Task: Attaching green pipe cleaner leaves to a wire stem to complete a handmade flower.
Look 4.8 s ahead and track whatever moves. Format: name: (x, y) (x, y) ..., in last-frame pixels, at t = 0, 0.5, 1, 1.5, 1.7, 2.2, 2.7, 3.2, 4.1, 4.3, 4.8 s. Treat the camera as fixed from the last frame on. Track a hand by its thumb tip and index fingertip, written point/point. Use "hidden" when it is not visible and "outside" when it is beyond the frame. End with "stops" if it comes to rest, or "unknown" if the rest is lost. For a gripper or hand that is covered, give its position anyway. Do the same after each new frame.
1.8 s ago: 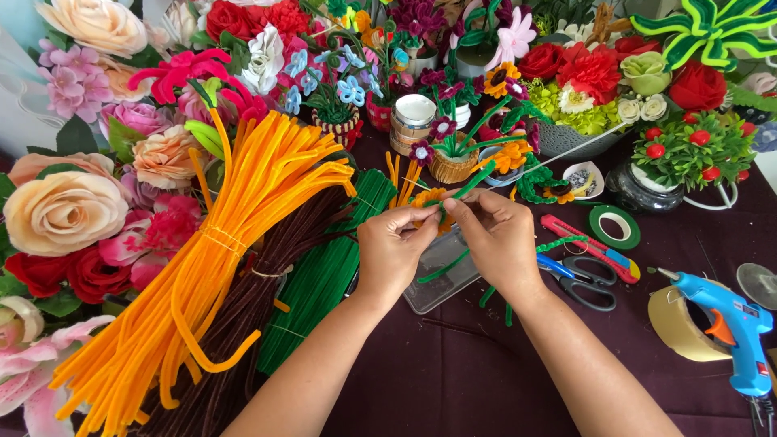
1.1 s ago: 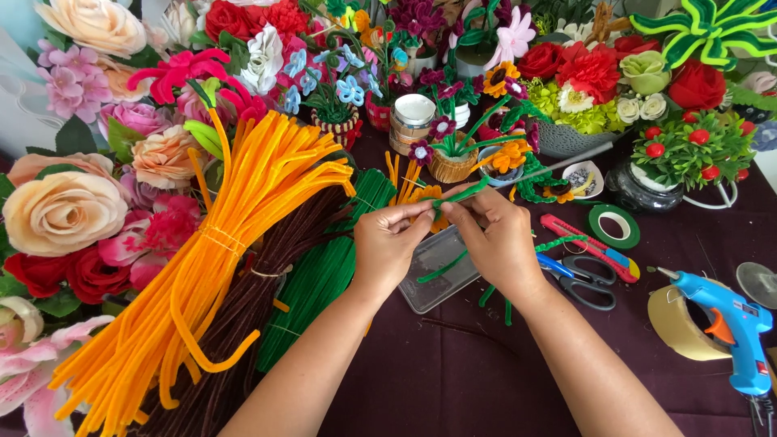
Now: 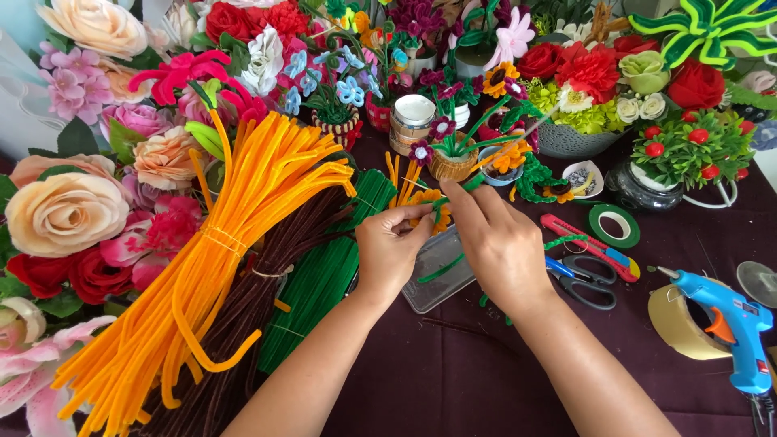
orange pipe cleaner sunflower on wire stem: (431, 208) (422, 199) (438, 207) (448, 225) (440, 212) (428, 199) (428, 203) (437, 211) stops
left hand: (430, 219)/(432, 206) (421, 208)/(422, 195) (436, 215)/(434, 198) (451, 232)/(451, 218) (438, 221)/(439, 206) (432, 213)/(433, 201) (434, 218)/(434, 209) (436, 218)/(435, 204) (421, 207)/(408, 173) stops
right hand: (460, 199)/(450, 189) (444, 213)/(430, 214) (461, 202)/(462, 197) (453, 199)/(450, 193) (474, 186)/(467, 165) (441, 204)/(442, 202) (442, 202)/(440, 208) (446, 205)/(448, 194) (451, 198)/(452, 201) (451, 197)/(454, 204) (451, 198)/(451, 198)

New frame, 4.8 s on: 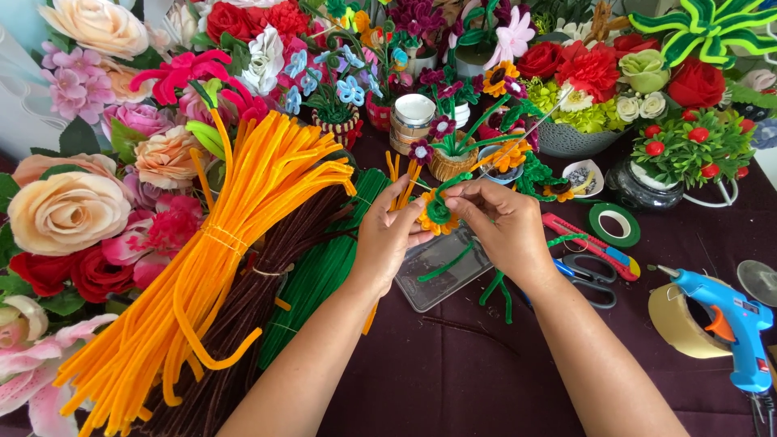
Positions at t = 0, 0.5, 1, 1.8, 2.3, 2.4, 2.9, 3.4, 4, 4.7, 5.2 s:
orange pipe cleaner sunflower on wire stem: (437, 212) (441, 212) (438, 215) (446, 227) (450, 227) (451, 231) (458, 256) (435, 212) (423, 209) (447, 241) (423, 195)
left hand: (420, 202)/(405, 175) (429, 209)/(408, 176) (446, 221)/(442, 203) (446, 220)/(445, 208) (449, 220)/(452, 209) (450, 224)/(454, 215) (461, 249)/(464, 241) (432, 214)/(435, 206) (420, 204)/(425, 196) (444, 239)/(456, 236) (406, 217)/(420, 194)
right hand: (450, 197)/(450, 197) (452, 197)/(455, 193) (446, 200)/(452, 194) (453, 205)/(450, 195) (458, 205)/(456, 199) (459, 208)/(458, 204) (449, 238)/(447, 219) (482, 203)/(452, 190) (443, 213)/(436, 212) (466, 220)/(459, 218) (768, 117)/(739, 102)

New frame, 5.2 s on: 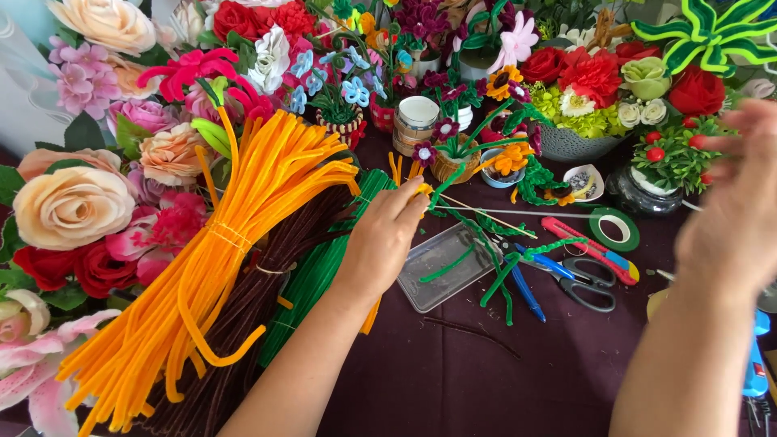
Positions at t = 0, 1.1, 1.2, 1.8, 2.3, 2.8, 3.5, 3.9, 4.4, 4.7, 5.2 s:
orange pipe cleaner sunflower on wire stem: (426, 195) (425, 204) (428, 206) (447, 234) (437, 227) (419, 184) (392, 160) (418, 176) (416, 187) (425, 187) (433, 187)
left hand: (409, 217)/(424, 195) (416, 202)/(423, 195) (421, 202)/(426, 196) (439, 238)/(451, 234) (431, 236)/(444, 229) (409, 194)/(423, 162) (404, 183)/(406, 170) (431, 195)/(427, 182) (429, 209)/(438, 200) (442, 210)/(448, 201) (451, 213)/(455, 200)
right hand: (769, 124)/(740, 109) (444, 220)/(437, 220) (452, 216)/(444, 211) (474, 233)/(463, 229) (487, 229)/(463, 227) (484, 227)/(461, 214) (461, 201)/(448, 199) (441, 223)/(435, 226) (433, 243)/(422, 244) (469, 227)/(444, 207) (446, 222)/(448, 217)

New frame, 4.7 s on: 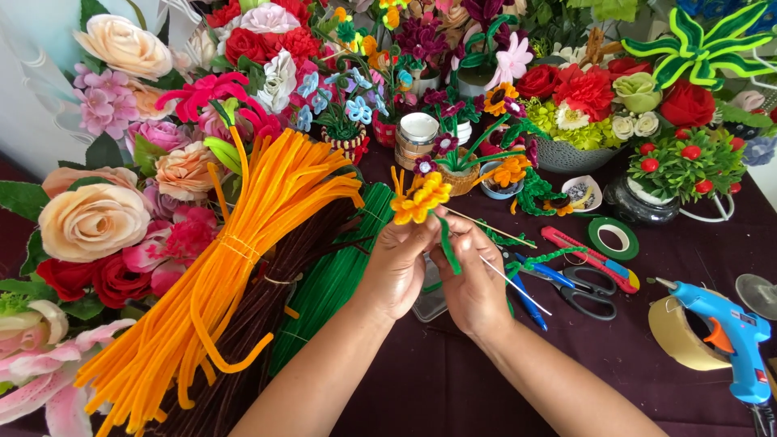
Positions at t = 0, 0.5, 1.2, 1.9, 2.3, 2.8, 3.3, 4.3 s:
orange pipe cleaner sunflower on wire stem: (421, 199) (430, 199) (437, 203) (418, 201) (424, 202) (419, 199) (427, 194) (404, 190)
left hand: (438, 221)/(444, 212) (446, 224)/(450, 211) (443, 223)/(446, 213) (424, 223)/(426, 211) (438, 224)/(441, 209) (430, 217)/(436, 209) (438, 219)/(437, 199) (422, 207)/(423, 202)
right hand: (464, 236)/(440, 218) (442, 232)/(445, 227) (450, 229)/(448, 229) (433, 256)/(434, 241) (432, 242)/(433, 233) (451, 223)/(452, 221) (455, 217)/(450, 220) (451, 213)/(437, 220)

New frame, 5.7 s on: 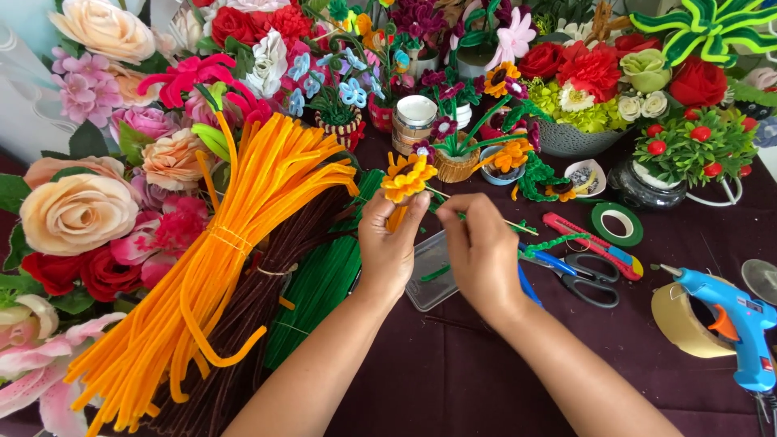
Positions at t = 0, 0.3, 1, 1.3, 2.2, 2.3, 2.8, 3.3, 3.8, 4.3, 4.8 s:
left hand: (428, 195)/(431, 191) (442, 209)/(442, 203) (440, 204)/(441, 207) (429, 202)/(429, 207) (432, 203)/(432, 200) (425, 203)/(428, 203) (426, 203)/(427, 208) stops

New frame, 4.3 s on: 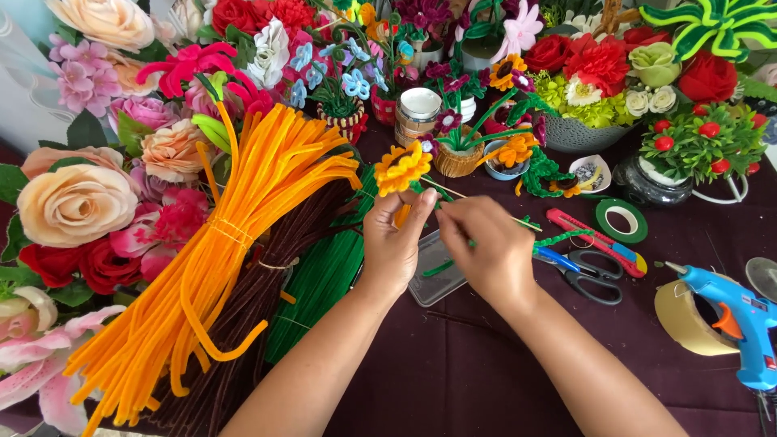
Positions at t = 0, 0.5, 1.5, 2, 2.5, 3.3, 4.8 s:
orange pipe cleaner sunflower on wire stem: (402, 169) (407, 165) (390, 157) (399, 146) (389, 141) (406, 146) (411, 163)
green pipe cleaner leaf: hidden hidden (494, 220) (494, 220) (494, 220) (463, 211) (481, 205)
left hand: (430, 198)/(432, 205) (434, 195)/(436, 206) (426, 188)/(428, 191) (419, 186)/(421, 181) (408, 178)/(412, 176) (421, 184)/(428, 180) (428, 188)/(424, 169)
right hand: (443, 208)/(439, 207) (447, 213)/(442, 212) (477, 187)/(472, 173) (478, 232)/(487, 218) (512, 215)/(501, 216) (467, 211)/(466, 207) (452, 204)/(449, 201)

